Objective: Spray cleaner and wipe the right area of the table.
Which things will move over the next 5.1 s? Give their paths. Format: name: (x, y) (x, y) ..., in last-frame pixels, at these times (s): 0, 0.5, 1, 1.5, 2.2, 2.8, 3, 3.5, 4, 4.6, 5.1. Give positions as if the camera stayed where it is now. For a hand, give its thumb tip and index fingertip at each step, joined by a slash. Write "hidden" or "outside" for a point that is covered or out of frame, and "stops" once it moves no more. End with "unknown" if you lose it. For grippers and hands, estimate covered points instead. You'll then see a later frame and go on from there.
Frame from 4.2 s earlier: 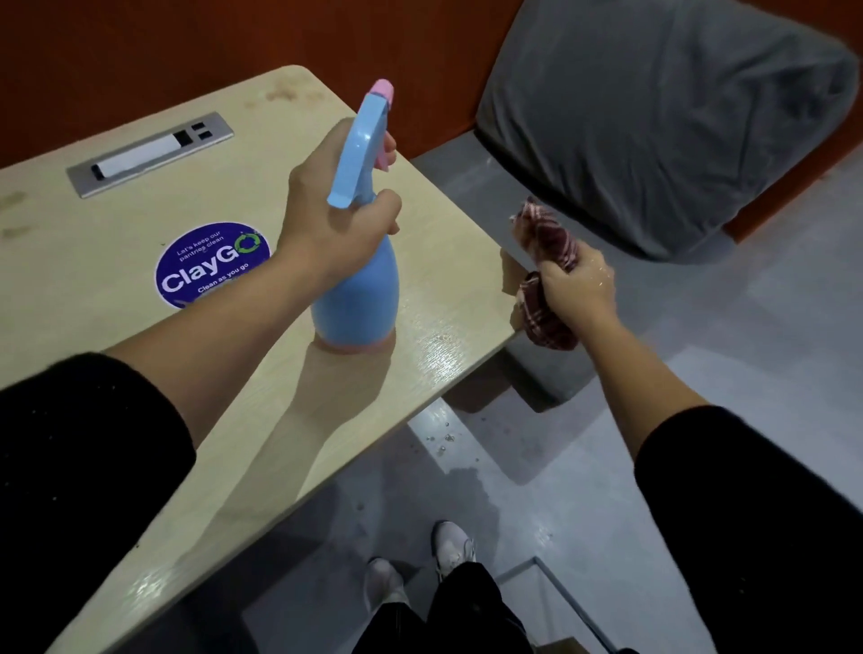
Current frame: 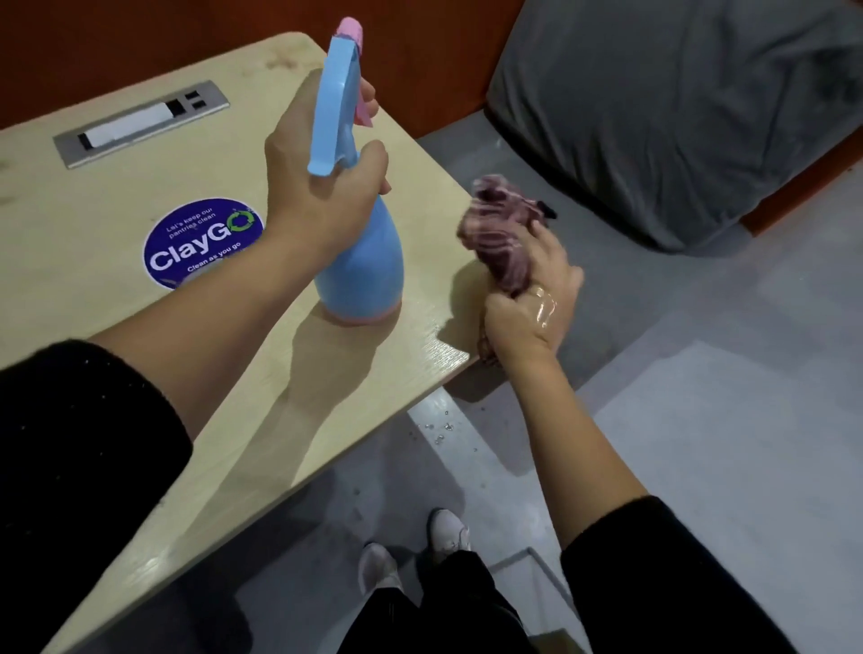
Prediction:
blue spray bottle with pink nozzle: (356, 216) (324, 199) (331, 203) (343, 218) (361, 205) (383, 208) (380, 206) (377, 211) (381, 225) (378, 215) (383, 199)
maroon plaid cloth: (499, 240) (462, 286) (380, 315) (525, 213) (547, 281) (493, 346) (558, 278) (496, 346) (518, 340) (541, 208) (556, 267)
left hand: (368, 145)/(359, 98) (338, 121)/(328, 76) (352, 119)/(348, 72) (372, 145)/(365, 105) (392, 135)/(384, 100) (414, 141)/(404, 109) (408, 142)/(396, 106) (405, 142)/(386, 97) (403, 157)/(392, 112) (401, 150)/(398, 112) (408, 136)/(394, 86)
right hand: (500, 277)/(509, 222) (464, 328)/(466, 276) (393, 359)/(395, 301) (489, 203)/(500, 214) (539, 248)/(540, 275) (509, 320)/(504, 330) (559, 253)/(554, 275) (512, 318)/(507, 329) (538, 319)/(520, 339) (525, 214)/(529, 187) (547, 286)/(543, 267)

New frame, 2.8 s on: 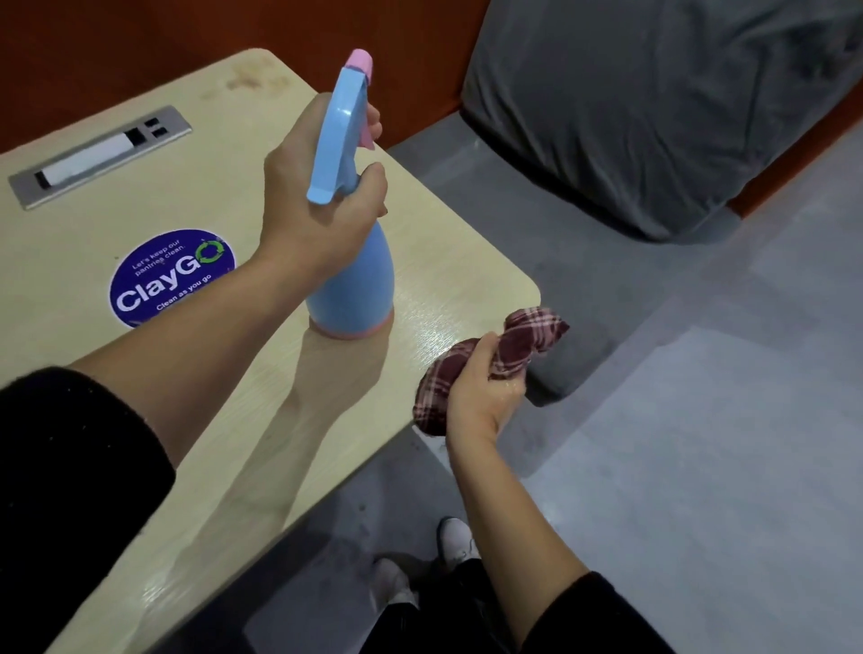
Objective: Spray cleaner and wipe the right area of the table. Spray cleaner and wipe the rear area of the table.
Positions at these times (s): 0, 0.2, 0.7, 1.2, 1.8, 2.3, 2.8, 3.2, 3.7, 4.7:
blue spray bottle with pink nozzle: (351, 232) (347, 230) (345, 235) (349, 250) (345, 240) (351, 221) (361, 245) (348, 258) (320, 234) (201, 180)
maroon plaid cloth: (483, 361) (545, 284) (485, 361) (508, 351) (521, 213) (542, 273) (481, 384) (513, 389) (556, 358) (273, 13)
left hand: (377, 160)/(363, 126) (371, 160)/(355, 124) (367, 161)/(343, 115) (365, 178)/(349, 131) (364, 170)/(356, 131) (370, 154)/(351, 103) (380, 182)/(372, 129) (373, 194)/(366, 136) (343, 162)/(335, 106) (226, 114)/(228, 108)
right hand: (497, 334)/(493, 342) (544, 259)/(540, 281) (499, 331)/(496, 341) (527, 328)/(511, 350) (505, 221)/(507, 191) (534, 293)/(529, 274) (480, 398)/(487, 370) (505, 403)/(516, 373) (548, 366)/(545, 349) (283, 27)/(268, 19)

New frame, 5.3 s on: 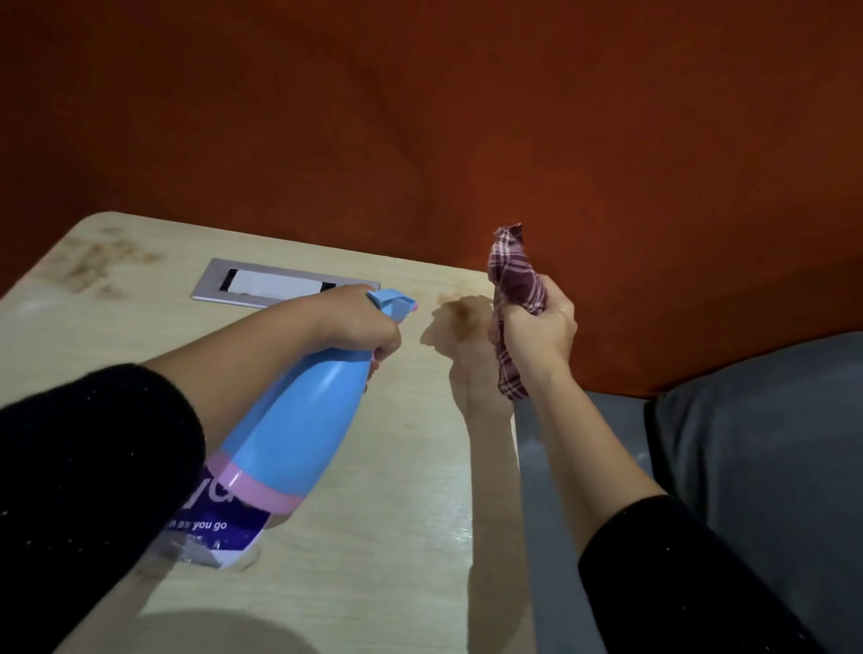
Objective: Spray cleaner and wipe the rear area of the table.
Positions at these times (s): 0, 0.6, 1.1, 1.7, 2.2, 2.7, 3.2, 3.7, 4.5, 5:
blue spray bottle with pink nozzle: (307, 405) (320, 276) (320, 275) (328, 275) stops
maroon plaid cloth: (512, 299) (414, 270) (440, 282) (456, 279) (470, 279) (428, 322) (426, 296) (439, 281) (387, 322) (482, 287)
left hand: (379, 360)/(381, 351) (347, 219)/(363, 207) (353, 219)/(368, 199) (360, 216)/(378, 198) (366, 212)/(380, 200) (367, 214)/(384, 199) (368, 217)/(383, 201) (376, 212)/(393, 198) (373, 213)/(387, 199) (371, 216)/(384, 198)
right hand: (508, 307)/(499, 291) (409, 298)/(415, 267) (428, 301)/(439, 270) (454, 290)/(461, 271) (471, 301)/(476, 278) (425, 351)/(430, 309) (428, 330)/(433, 286) (438, 296)/(437, 270) (385, 354)/(390, 310) (493, 316)/(496, 281)

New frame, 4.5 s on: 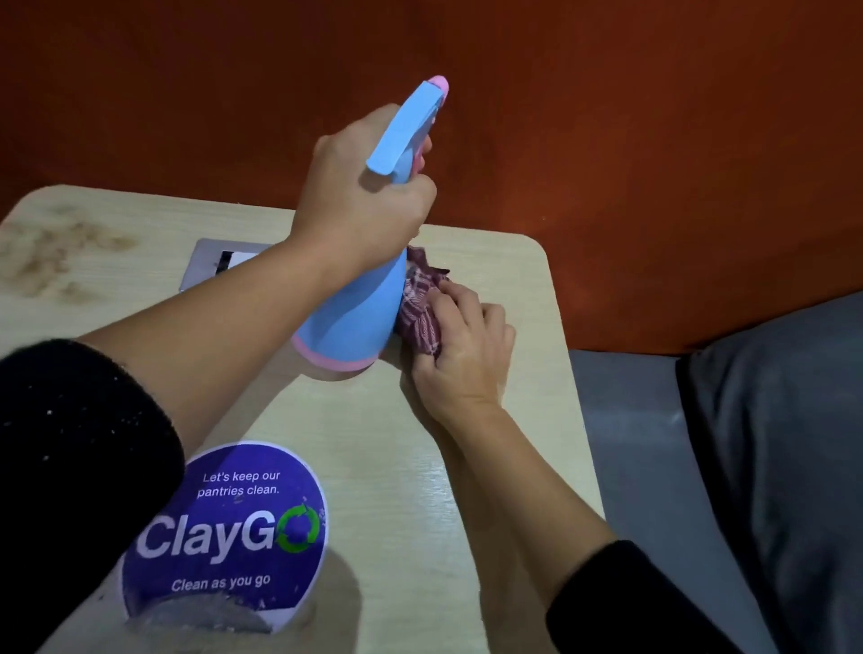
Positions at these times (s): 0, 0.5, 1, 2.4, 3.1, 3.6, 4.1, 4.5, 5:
blue spray bottle with pink nozzle: (367, 263) (363, 261) (374, 262) (368, 264) (383, 265) (381, 270) (379, 268) (375, 262) (387, 261)
maroon plaid cloth: (425, 307) (524, 254) (466, 248) (559, 273) (560, 296) (604, 317) (495, 301) (456, 289) (486, 247)
left hand: (413, 172)/(429, 150) (410, 176)/(427, 150) (430, 173)/(445, 154) (419, 178)/(439, 150) (440, 183)/(460, 157) (436, 186)/(459, 162) (434, 189)/(454, 163) (433, 182)/(452, 159) (454, 186)/(469, 166)
right hand: (427, 347)/(426, 291) (540, 287)/(541, 246) (478, 280)/(472, 244) (549, 237)/(530, 251) (564, 266)/(559, 274) (595, 282)/(597, 287) (478, 316)/(495, 283) (455, 316)/(446, 261) (468, 249)/(460, 225)

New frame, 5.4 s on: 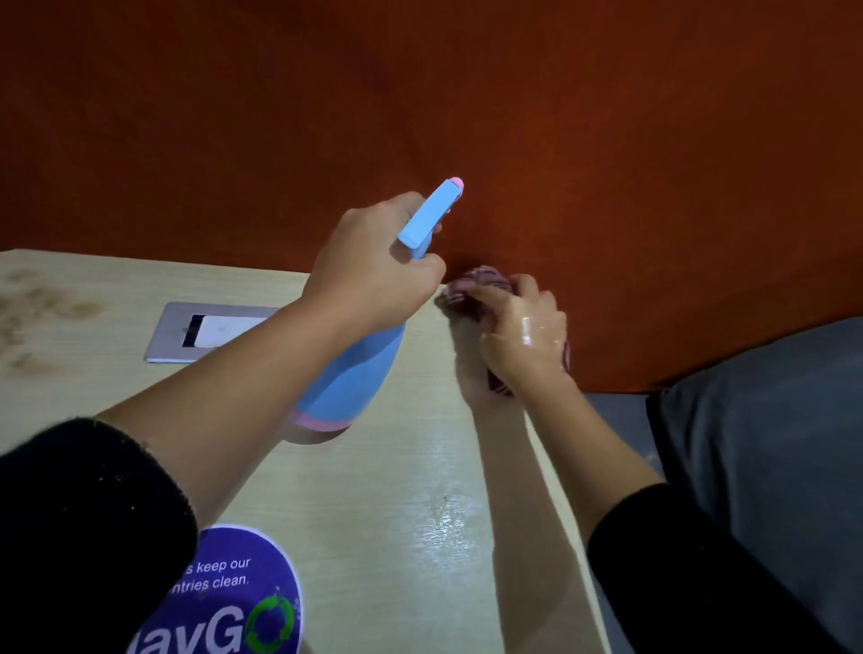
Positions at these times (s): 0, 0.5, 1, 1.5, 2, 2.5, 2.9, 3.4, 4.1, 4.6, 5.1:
maroon plaid cloth: (488, 303) (509, 307) (535, 363) (538, 352) (553, 420) (519, 333) (536, 378) (560, 390) (535, 327) (512, 328) (447, 311)
left hand: (429, 254)/(439, 235) (431, 256)/(444, 240) (429, 256)/(442, 238) (422, 250)/(436, 227) (428, 253)/(443, 238) (433, 250)/(446, 237) (422, 255)/(442, 231) (428, 263)/(446, 239) (421, 268)/(440, 240) stops
right hand: (483, 312)/(469, 280) (521, 311)/(506, 287) (527, 357)/(518, 344) (547, 332)/(530, 311) (542, 383)/(525, 370) (525, 299)/(507, 293) (537, 362)/(526, 367) (581, 363)/(569, 348) (537, 349)/(532, 325) (519, 353)/(512, 329) (421, 317)/(420, 300)

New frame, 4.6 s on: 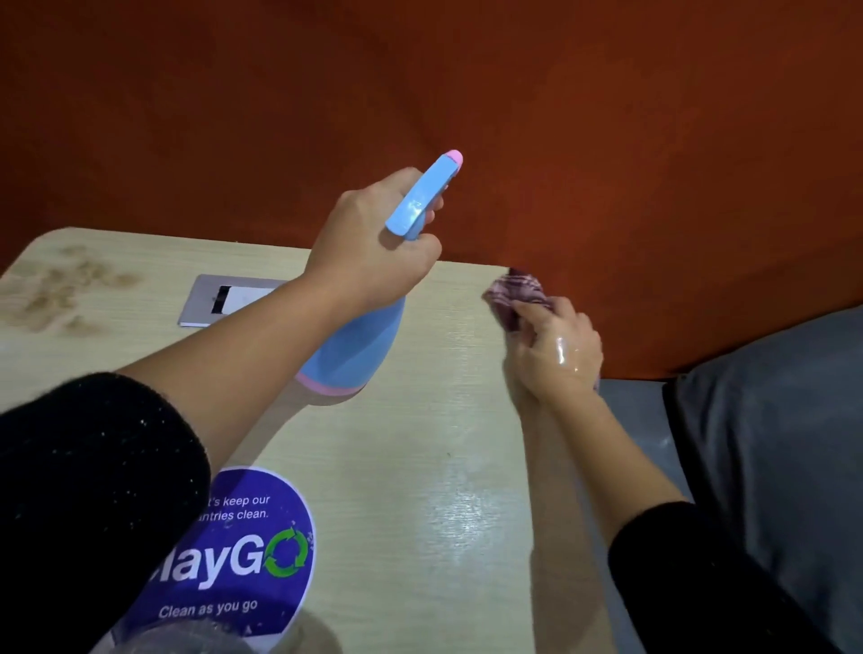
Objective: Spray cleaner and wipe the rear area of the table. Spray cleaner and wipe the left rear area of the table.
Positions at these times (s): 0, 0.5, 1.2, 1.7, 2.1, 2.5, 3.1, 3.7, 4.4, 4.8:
blue spray bottle with pink nozzle: (364, 299) (365, 301) (368, 301) (366, 300) (373, 305) (366, 296) (344, 300) outside outside outside
maroon plaid cloth: (518, 302) (456, 286) (542, 318) (566, 357) (548, 356) (536, 307) (574, 293) (186, 290) (108, 299) (145, 276)
left hand: (422, 232)/(446, 207) (423, 235)/(444, 209) (427, 231)/(445, 207) (425, 232)/(442, 209) (434, 236)/(449, 215) (422, 225)/(439, 204) (386, 228)/(403, 201) outside outside outside
right hand: (524, 326)/(518, 304) (430, 291)/(430, 276) (549, 302)/(539, 285) (573, 347)/(562, 330) (544, 346)/(540, 330) (540, 296)/(528, 279) (593, 270)/(578, 254) (139, 249)/(171, 231) (61, 256)/(102, 240) (131, 269)/(150, 238)

